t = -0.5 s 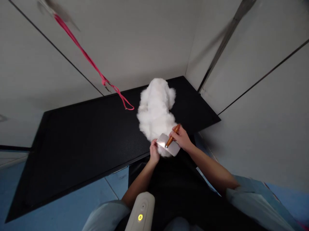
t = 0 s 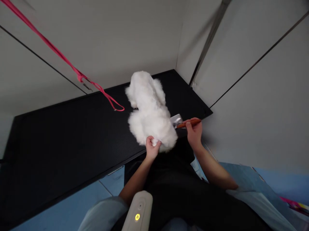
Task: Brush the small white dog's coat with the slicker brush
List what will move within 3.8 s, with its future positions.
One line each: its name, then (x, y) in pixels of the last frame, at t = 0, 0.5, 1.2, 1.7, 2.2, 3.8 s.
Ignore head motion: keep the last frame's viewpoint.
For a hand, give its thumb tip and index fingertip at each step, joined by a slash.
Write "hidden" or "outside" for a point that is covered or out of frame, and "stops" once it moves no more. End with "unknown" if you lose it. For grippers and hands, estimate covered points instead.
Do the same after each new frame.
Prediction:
slicker brush with orange wooden handle: (183, 123) (176, 134) (184, 141) (156, 142) (159, 151) (156, 117)
left hand: (160, 141)/(153, 140) (156, 119)/(153, 117) (149, 129)/(148, 131) (147, 136)/(146, 136) (149, 139)/(147, 139) (155, 138)/(154, 140)
right hand: (182, 125)/(185, 123) (188, 130)/(190, 128) (199, 152)/(186, 143) (161, 150)/(157, 151) (166, 156)/(161, 159) (160, 130)/(155, 132)

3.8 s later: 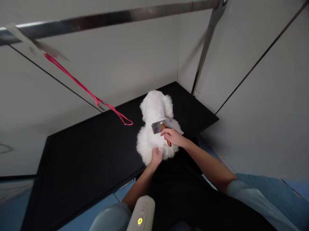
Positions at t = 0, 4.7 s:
slicker brush with orange wooden handle: (163, 129) (161, 114)
small fluffy white dog: (156, 125) (162, 130)
left hand: (164, 149)/(163, 151) (177, 154)/(176, 152)
right hand: (167, 141)/(163, 143) (163, 125)/(161, 123)

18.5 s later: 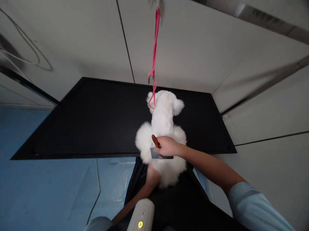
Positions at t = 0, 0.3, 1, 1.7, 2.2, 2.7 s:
slicker brush with orange wooden handle: (159, 149) (162, 145) (163, 123) (177, 151) (180, 138) (180, 144)
right hand: (158, 139)/(160, 138) (160, 136)/(162, 135) (162, 134)/(163, 132) (175, 138)/(176, 136) (180, 139)/(180, 137) (180, 139)/(180, 143)

